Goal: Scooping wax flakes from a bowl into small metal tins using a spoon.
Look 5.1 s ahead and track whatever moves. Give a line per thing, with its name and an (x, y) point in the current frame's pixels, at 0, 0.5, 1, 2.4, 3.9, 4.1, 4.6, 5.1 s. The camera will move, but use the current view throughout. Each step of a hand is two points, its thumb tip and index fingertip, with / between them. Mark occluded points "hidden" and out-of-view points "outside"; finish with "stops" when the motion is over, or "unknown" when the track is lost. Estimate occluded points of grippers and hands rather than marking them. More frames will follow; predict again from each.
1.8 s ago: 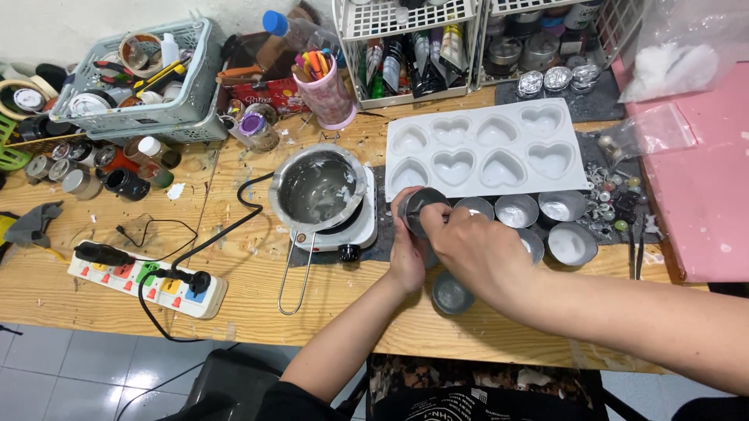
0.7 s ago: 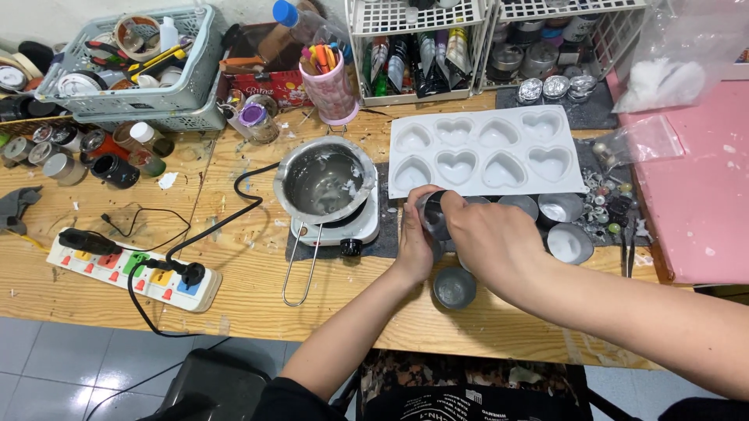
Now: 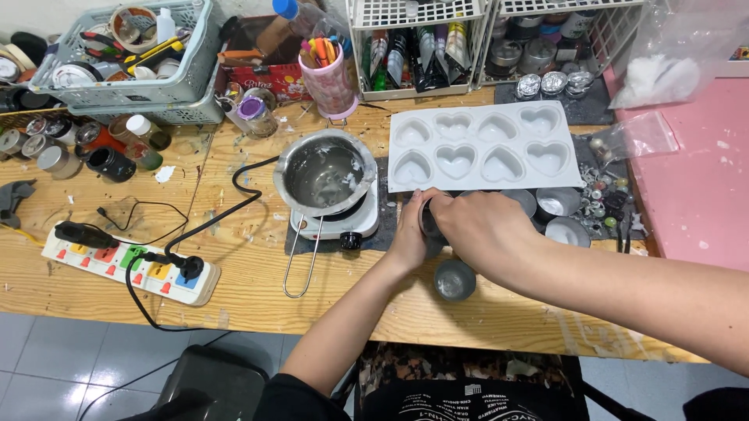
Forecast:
small round metal tin: (432, 220) (444, 218) (437, 205) (446, 227) (431, 211) (427, 212) (434, 224) (437, 221)
metal spoon: hidden (460, 211) hidden (513, 261) (465, 205) (435, 204) (443, 208) (460, 209)
left hand: (416, 189)/(451, 204) (415, 190)/(448, 202) (406, 202)/(435, 190) (425, 201)/(447, 214) (400, 197)/(431, 189) (402, 201)/(427, 189) (409, 204)/(434, 204) (405, 200)/(436, 201)
right hand: (460, 229)/(459, 212) (486, 221)/(484, 209) (463, 230)/(460, 211) (449, 236)/(457, 239) (482, 223)/(474, 200) (470, 215)/(465, 199) (470, 218)/(470, 211) (492, 222)/(490, 216)

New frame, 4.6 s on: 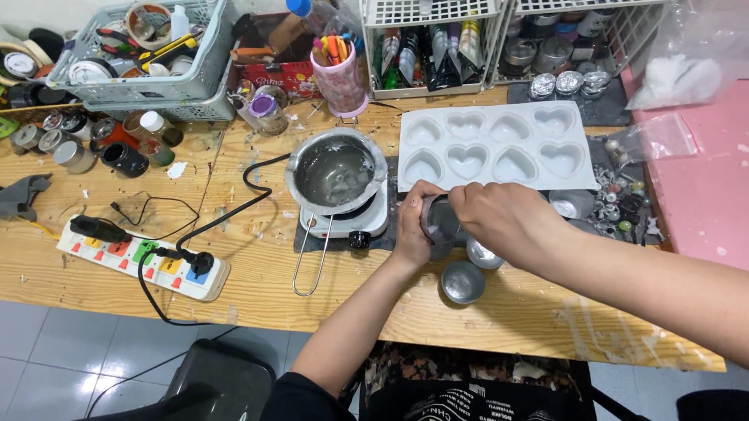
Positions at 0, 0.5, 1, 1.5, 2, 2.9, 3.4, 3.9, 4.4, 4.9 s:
small round metal tin: (441, 219) (444, 216) (442, 219) (441, 211) (457, 197) (450, 209) (449, 213) (452, 212) (436, 204) (461, 207)
metal spoon: (451, 202) (468, 203) (463, 214) (476, 210) (481, 210) (461, 222) (486, 236) (512, 251) (511, 235) (399, 140)
left hand: (416, 199)/(441, 199) (412, 194)/(443, 196) (411, 205)/(443, 194) (408, 195)/(443, 188) (421, 199)/(459, 170) (419, 192)/(449, 187) (422, 199)/(451, 191) (426, 205)/(454, 191) (403, 188)/(431, 179) (426, 190)/(449, 172)
right hand: (478, 213)/(478, 206) (500, 217)/(498, 211) (499, 234)/(483, 207) (511, 223)/(504, 213) (515, 228)/(504, 215) (492, 223)/(493, 218) (476, 231)/(475, 229) (457, 223)/(466, 248) (462, 212)/(470, 240) (360, 159)/(387, 149)

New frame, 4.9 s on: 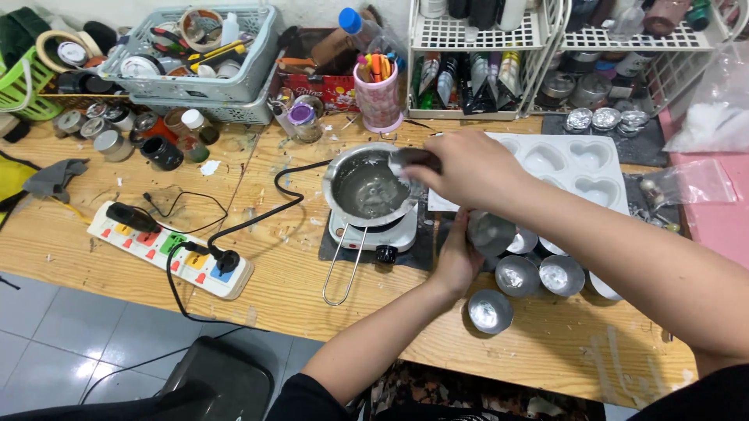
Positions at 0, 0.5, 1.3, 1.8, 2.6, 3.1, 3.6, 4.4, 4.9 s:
small round metal tin: (491, 233) (489, 235) (480, 226) (477, 235) (476, 238) (480, 242) (483, 246) (479, 236) (473, 230)
metal spoon: (442, 161) (424, 162) (524, 223) (492, 229) (501, 231) hidden hidden (514, 248) (515, 233)
left hand: (458, 212)/(482, 197) (459, 211)/(486, 199) (446, 209)/(479, 202) (452, 215)/(482, 217) (447, 212)/(481, 220) (459, 218)/(486, 232) (466, 217)/(491, 235) (455, 214)/(486, 221) (443, 220)/(472, 207)
right hand: (403, 176)/(429, 169) (393, 181)/(423, 165) (556, 241)/(548, 230) (518, 246)/(520, 243) (527, 245)/(528, 240) (516, 249)/(521, 248) (530, 248)/(525, 240) (524, 254)/(538, 251) (547, 247)/(546, 239)

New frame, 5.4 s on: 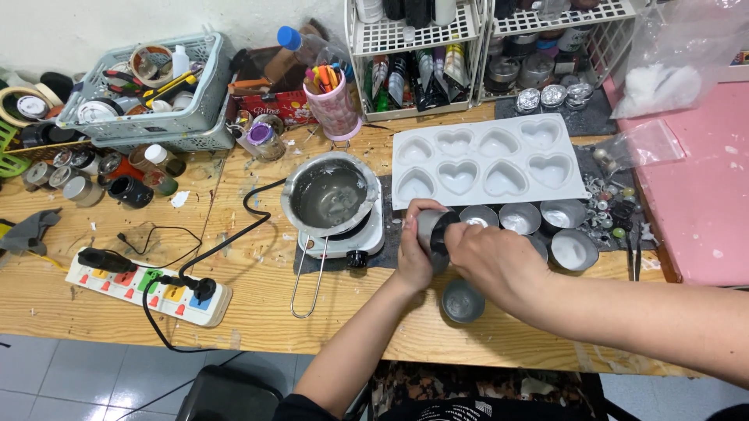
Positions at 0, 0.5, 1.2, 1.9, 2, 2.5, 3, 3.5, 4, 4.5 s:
small round metal tin: (437, 233) (442, 235) (421, 214) (445, 219) (447, 220) (448, 223) stops
metal spoon: (485, 250) (503, 276) (491, 230) (361, 163) (360, 166) (351, 158) (350, 148) (367, 158) (353, 153) (358, 150)
left hand: (411, 217)/(440, 213) (419, 219)/(446, 213) (389, 215)/(410, 195) (411, 210)/(420, 178) (416, 211)/(421, 181) (418, 210)/(428, 180) (422, 212)/(447, 198) (422, 211)/(445, 197) (424, 209)/(449, 197) (426, 211)/(451, 199)
right hand: (472, 245)/(476, 240) (461, 248)/(467, 250) (429, 204)/(451, 233) (328, 187)/(378, 168) (332, 193)/(375, 168) (340, 175)/(364, 148) (351, 150)/(342, 136) (326, 193)/(364, 147) (328, 202)/(367, 160) (330, 199)/(369, 163)

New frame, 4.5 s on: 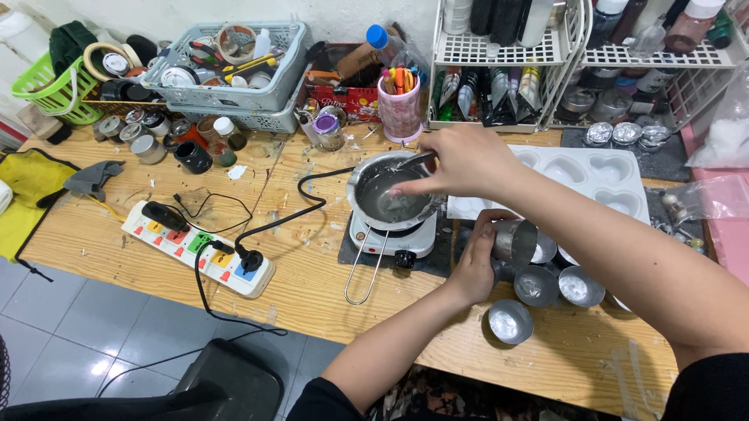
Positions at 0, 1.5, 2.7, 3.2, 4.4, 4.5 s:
small round metal tin: (514, 242) (500, 239) (495, 255) (498, 258) (501, 243) (501, 242)
metal spoon: (435, 154) (432, 164) (515, 242) (518, 250) (489, 175) (480, 171)
left hand: (488, 225)/(512, 219) (472, 221)/(504, 217) (472, 231)/(497, 238) (476, 232)/(502, 241) (475, 218)/(502, 228) (475, 218)/(501, 223)
right hand: (401, 196)/(441, 169) (433, 181)/(429, 158) (544, 257)/(544, 251) (545, 266)/(542, 258) (454, 176)/(486, 188) (427, 177)/(469, 176)

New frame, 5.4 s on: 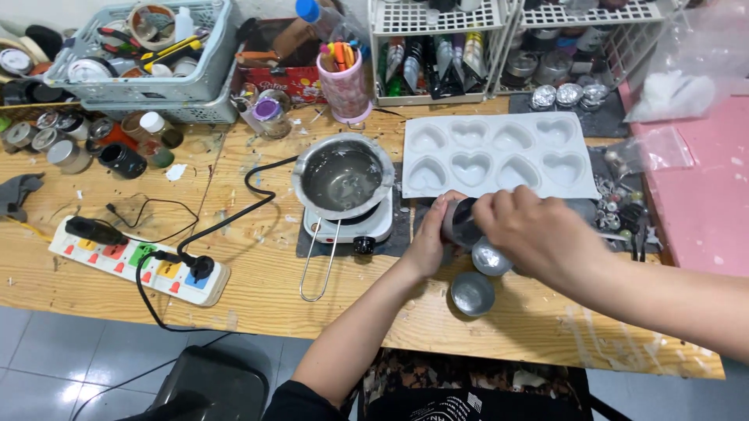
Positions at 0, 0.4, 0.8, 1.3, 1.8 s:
small round metal tin: (462, 222) (468, 236) (463, 234) (466, 227) (463, 226)
left hand: (438, 198)/(470, 210) (453, 206)/(471, 219) (447, 205)/(468, 222) (451, 209)/(468, 210) (446, 219)/(468, 207)
right hand: (511, 227)/(501, 206) (498, 240)/(502, 235) (495, 249)/(488, 244) (467, 238)/(477, 262) (473, 235)/(478, 259)

